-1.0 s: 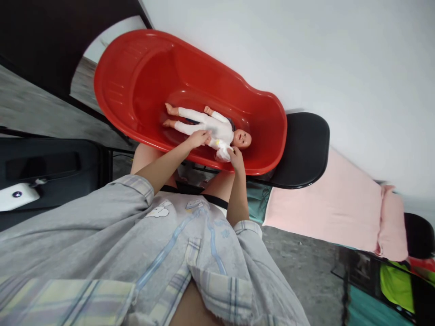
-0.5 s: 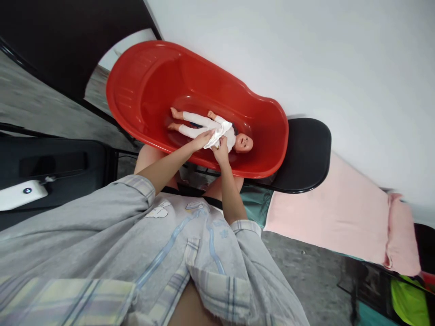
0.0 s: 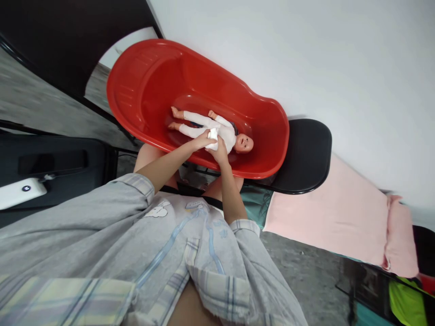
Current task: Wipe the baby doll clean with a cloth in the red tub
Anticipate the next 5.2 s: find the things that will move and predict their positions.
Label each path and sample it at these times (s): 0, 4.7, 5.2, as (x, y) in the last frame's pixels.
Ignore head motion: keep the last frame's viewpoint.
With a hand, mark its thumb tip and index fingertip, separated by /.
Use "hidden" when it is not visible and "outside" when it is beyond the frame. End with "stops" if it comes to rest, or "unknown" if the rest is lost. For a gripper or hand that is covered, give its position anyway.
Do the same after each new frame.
left hand: (216, 140)/(217, 134) (213, 130)/(214, 128) (214, 134)/(216, 133)
right hand: (209, 148)/(214, 135) (209, 132)/(210, 122) (222, 126)/(224, 127)

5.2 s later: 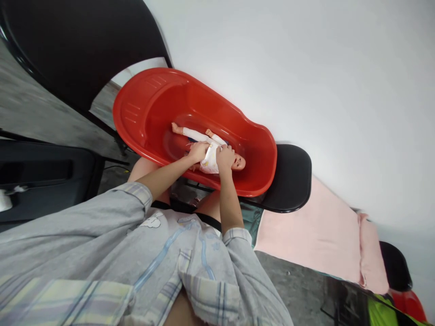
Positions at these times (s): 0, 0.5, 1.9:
right hand: (220, 146)/(221, 146) (214, 151)/(211, 143) (224, 145)/(221, 147)

